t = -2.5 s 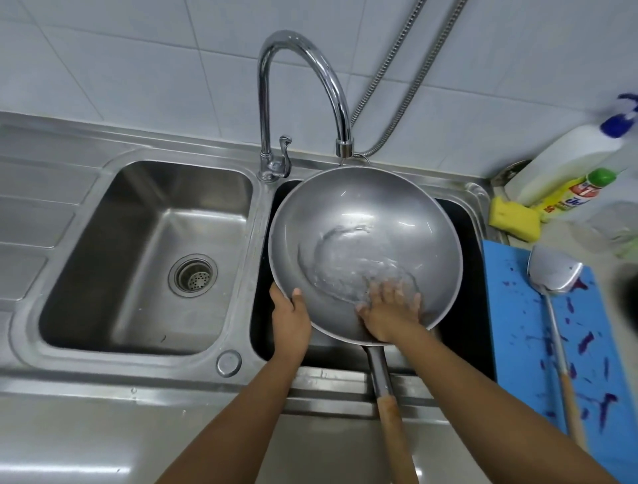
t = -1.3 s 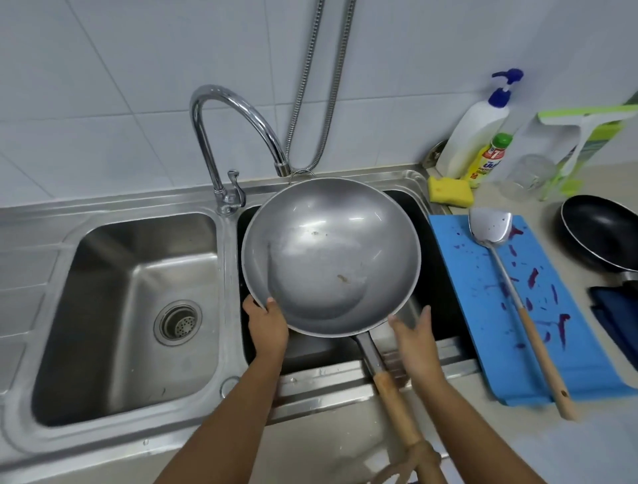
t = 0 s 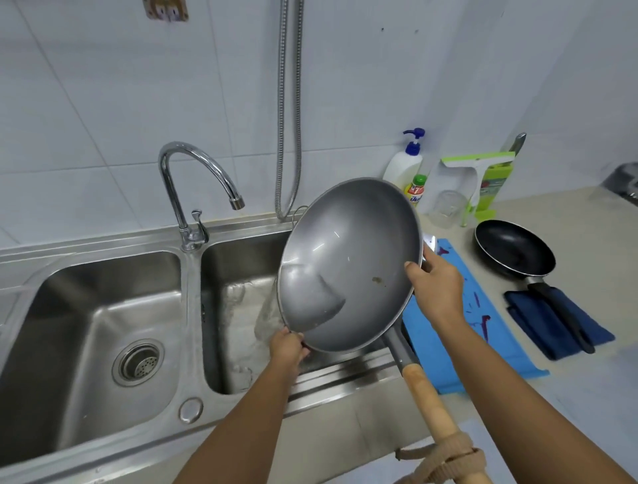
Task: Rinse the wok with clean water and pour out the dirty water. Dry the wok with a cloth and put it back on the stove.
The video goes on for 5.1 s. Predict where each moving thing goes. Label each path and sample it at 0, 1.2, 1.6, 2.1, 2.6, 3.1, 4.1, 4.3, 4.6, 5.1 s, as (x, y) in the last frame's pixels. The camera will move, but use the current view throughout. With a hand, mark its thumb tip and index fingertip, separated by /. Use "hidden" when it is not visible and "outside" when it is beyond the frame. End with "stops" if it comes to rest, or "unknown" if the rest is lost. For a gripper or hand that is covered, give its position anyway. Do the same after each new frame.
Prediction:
silver wok with wooden handle: (351, 265) (351, 222) (363, 222) (371, 223) (413, 229) (449, 231) (493, 242) (495, 243) (496, 246) (477, 239)
dark blue cloth: (553, 323) (553, 323) (553, 323) (553, 323) (553, 323) (553, 323) (523, 321) (536, 318) (567, 305) (596, 218)
left hand: (302, 340)/(303, 328) (338, 306)/(335, 293) (335, 303)/(330, 289) (332, 300)/(326, 286) (357, 269)/(348, 260) (398, 280)/(392, 267) (454, 287)/(447, 280) (458, 287)/(449, 279) (457, 290)/(446, 281) (439, 290)/(435, 282)
right hand: (412, 263)/(410, 240) (424, 213)/(423, 179) (435, 219)/(439, 185) (448, 228)/(450, 197) (461, 291)/(473, 276) (535, 305)/(525, 300) (564, 314)/(577, 311) (583, 316)/(587, 315) (621, 304)/(623, 297) outside

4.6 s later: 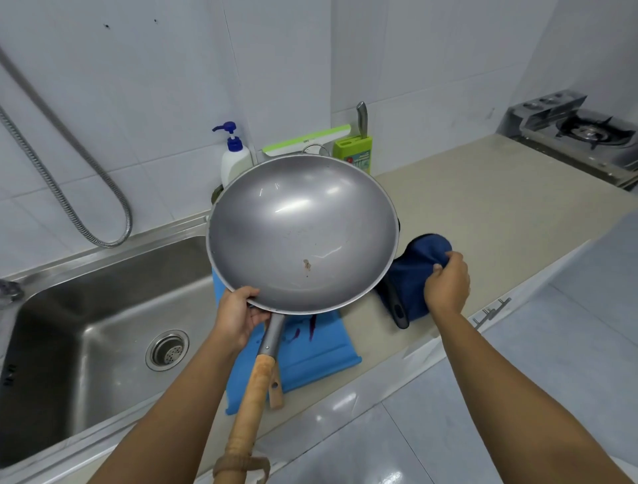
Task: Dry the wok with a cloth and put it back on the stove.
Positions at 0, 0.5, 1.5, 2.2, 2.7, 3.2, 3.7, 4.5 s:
silver wok with wooden handle: (303, 234) (273, 233) (46, 366) (62, 351) (71, 342) (88, 324) stops
dark blue cloth: (417, 273) (352, 192) (74, 410) (88, 390) (135, 355) (157, 324) (149, 329) (145, 346)
left hand: (258, 293)/(259, 283) (232, 299)/(237, 289) outside (0, 443)/(16, 422) (16, 427)/(27, 413) (49, 391)/(50, 390) (63, 425)/(44, 398) (29, 433)/(8, 419)
right hand: (442, 267)/(447, 259) (373, 176)/(375, 154) (52, 390)/(62, 399) (73, 373)/(74, 380) (136, 328)/(145, 336) (163, 305)/(170, 308) (154, 310)/(160, 313) (152, 332)/(163, 333)

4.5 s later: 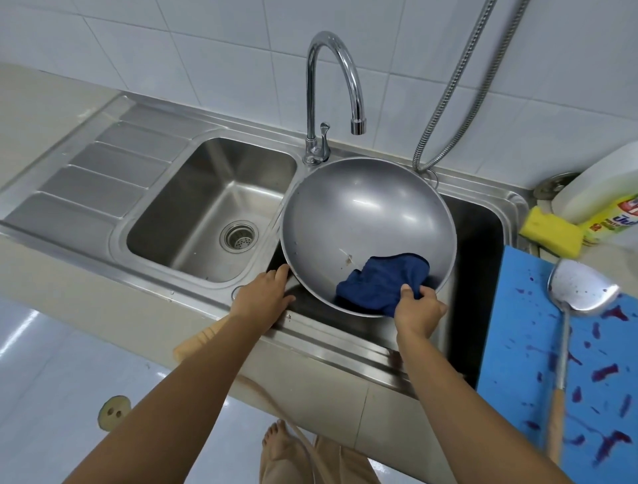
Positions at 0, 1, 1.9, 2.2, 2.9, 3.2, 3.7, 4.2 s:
silver wok with wooden handle: (369, 237) (369, 227) (368, 223) (374, 223) (365, 234) (329, 228) (322, 238) (324, 251)
dark blue cloth: (384, 283) (349, 259) (349, 249) (364, 263) (402, 250) (366, 251) (355, 266) (298, 269)
left hand: (294, 291)/(287, 268) (297, 287)/(280, 288) (298, 286)/(279, 288) (297, 286)/(277, 291) (275, 281)/(255, 283) (228, 273)/(205, 270) (229, 273)/(203, 272) (231, 275)/(208, 268)
right hand: (410, 286)/(412, 291) (362, 261)/(366, 256) (343, 260)/(346, 250) (378, 247)/(388, 253) (433, 235)/(437, 247) (394, 241)/(397, 254) (382, 261)/(394, 271) (280, 292)/(299, 271)

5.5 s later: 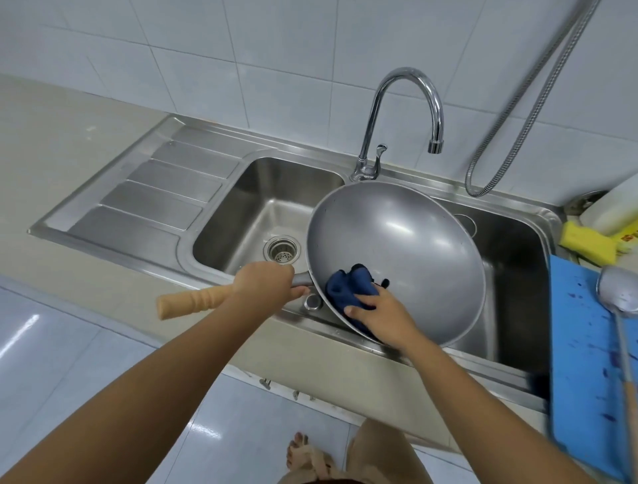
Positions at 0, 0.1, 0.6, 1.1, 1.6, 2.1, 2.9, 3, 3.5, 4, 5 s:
silver wok with wooden handle: (396, 262) (396, 266) (395, 261) (396, 265) (401, 269) (414, 262) (416, 272) (421, 272) (423, 266) (421, 270) (410, 262)
dark blue cloth: (351, 290) (370, 301) (368, 298) (426, 296) (439, 294) (363, 243) (430, 261) (454, 253) (385, 293) (376, 298) (356, 260)
left hand: (308, 284)/(282, 276) (309, 281)/(284, 272) (300, 290)/(275, 282) (313, 275)/(289, 266) (312, 282)/(290, 273) (321, 279)/(295, 273) (333, 280)/(306, 274) (333, 278)/(307, 275) (330, 282)/(307, 276) (339, 277)/(328, 264) (307, 281)/(287, 274)
right hand: (346, 307)/(350, 296) (369, 313)/(368, 307) (331, 294)/(360, 278) (394, 304)/(411, 289) (413, 306)/(426, 291) (354, 255)/(358, 235) (417, 276)/(420, 255) (441, 270)/(443, 248) (385, 310)/(385, 289) (378, 306)/(375, 319) (350, 277)/(352, 249)

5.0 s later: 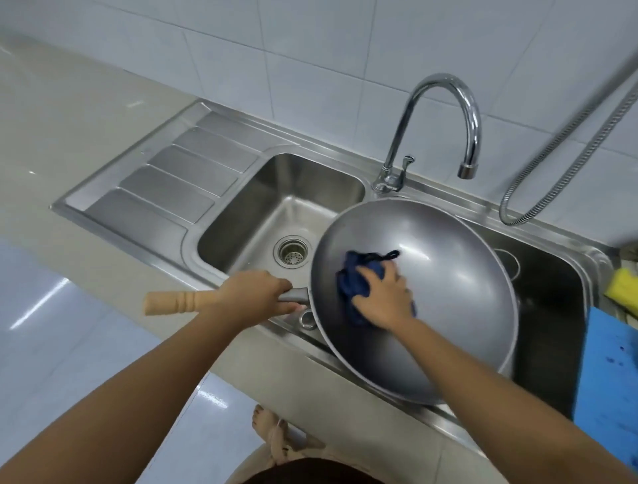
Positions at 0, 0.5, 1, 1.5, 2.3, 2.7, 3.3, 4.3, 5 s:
silver wok with wooden handle: (419, 296) (421, 304) (419, 309) (432, 311) (428, 314) (430, 302) (426, 303) (421, 303) (437, 294)
dark blue cloth: (363, 279) (394, 223) (444, 233) (374, 273) (478, 303) (356, 303) (387, 330) (439, 256) (419, 230)
left hand: (302, 301)/(285, 287) (295, 303)/(278, 290) (303, 305)/(289, 289) (313, 307)/(293, 293) (316, 313)/(298, 302) (323, 306)/(301, 294) (323, 297)/(303, 285) (310, 305)/(289, 294) (317, 301)/(298, 287)
right hand: (354, 298)/(361, 266) (366, 227)/(397, 215) (415, 251)/(440, 223) (364, 288)/(375, 264) (460, 323)/(476, 298) (340, 302)/(342, 304) (376, 343)/(375, 338) (423, 281)/(428, 260) (398, 237)/(418, 219)

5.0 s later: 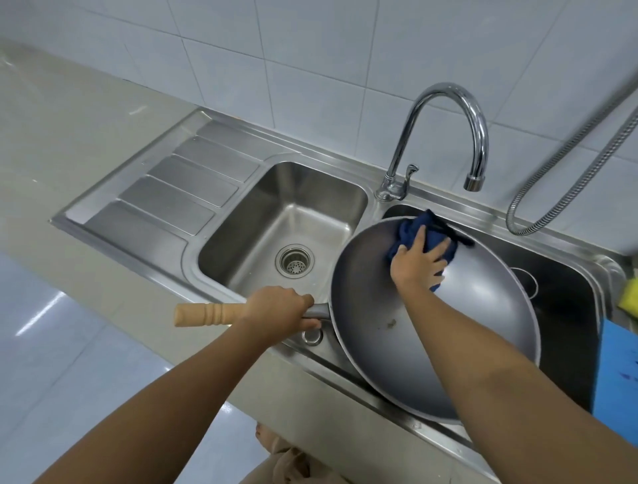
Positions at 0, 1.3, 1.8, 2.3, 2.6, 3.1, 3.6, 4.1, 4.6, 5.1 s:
silver wok with wooden handle: (444, 309) (427, 315) (421, 316) (483, 325) outside outside outside outside outside hidden
dark blue cloth: (424, 239) (350, 300) (487, 405) (594, 459) outside outside outside outside stops
left hand: (320, 317)/(300, 301) (310, 325)/(311, 306) (301, 322)/(314, 308) (327, 344)/(350, 321) (437, 393)/(462, 353) (551, 462)/(565, 406) outside/(617, 460) outside outside outside
right hand: (402, 247)/(422, 229) (333, 295)/(346, 291) (466, 408)/(486, 403) (566, 471)/(597, 464) outside outside outside outside unknown

